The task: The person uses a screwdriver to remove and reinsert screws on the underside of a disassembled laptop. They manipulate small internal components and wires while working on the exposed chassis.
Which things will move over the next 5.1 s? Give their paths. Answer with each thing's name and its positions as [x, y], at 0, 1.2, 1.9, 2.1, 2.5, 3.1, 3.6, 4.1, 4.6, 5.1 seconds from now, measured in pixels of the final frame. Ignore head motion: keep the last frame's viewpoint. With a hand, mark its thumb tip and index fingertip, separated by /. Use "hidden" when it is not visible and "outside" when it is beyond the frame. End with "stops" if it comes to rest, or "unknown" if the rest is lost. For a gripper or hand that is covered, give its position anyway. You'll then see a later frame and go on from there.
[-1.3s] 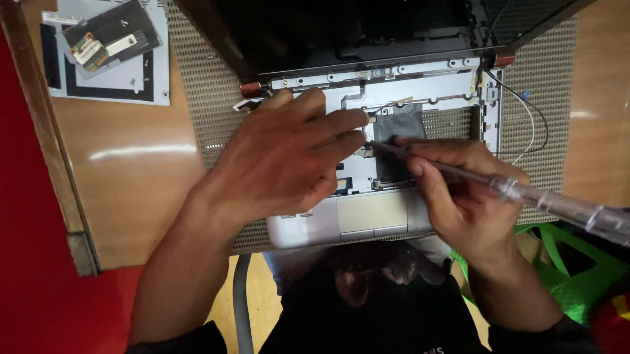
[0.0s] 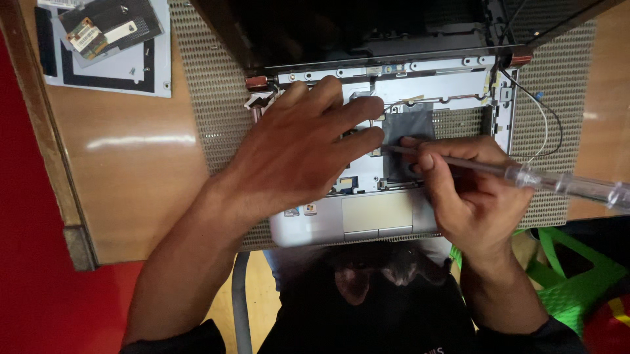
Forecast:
clear-handled screwdriver: [525, 178] [521, 179] [496, 214] [494, 216] [423, 261] [427, 260] [437, 260] [443, 256] [424, 261] [428, 260]
left hand: [353, 132]/[360, 143] [345, 135]/[353, 148] [334, 147]/[360, 139] [327, 141]/[357, 138] [346, 143]/[351, 145] [336, 143]/[359, 139] [332, 136]/[355, 141] [339, 137]/[351, 143] [349, 144]/[358, 140] [348, 140]/[354, 142]
right hand: [428, 150]/[428, 147] [428, 152]/[426, 154] [404, 164]/[417, 164] [405, 162]/[414, 166] [386, 176]/[387, 174] [390, 194]/[385, 179] [388, 185]/[388, 181] [390, 193]/[394, 178] [375, 190]/[380, 174] [383, 186]/[385, 175]

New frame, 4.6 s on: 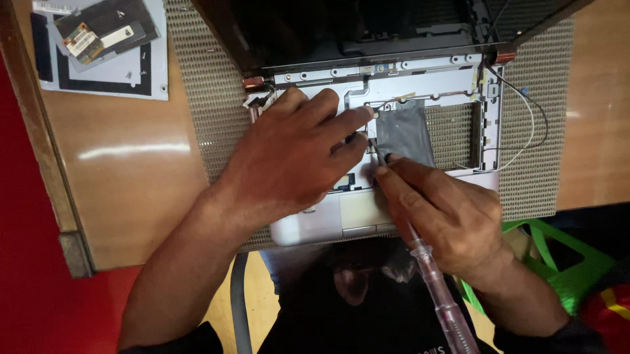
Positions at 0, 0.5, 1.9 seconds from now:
right hand: [372, 185]/[376, 169] [379, 181]/[380, 170] [387, 179]/[388, 169]

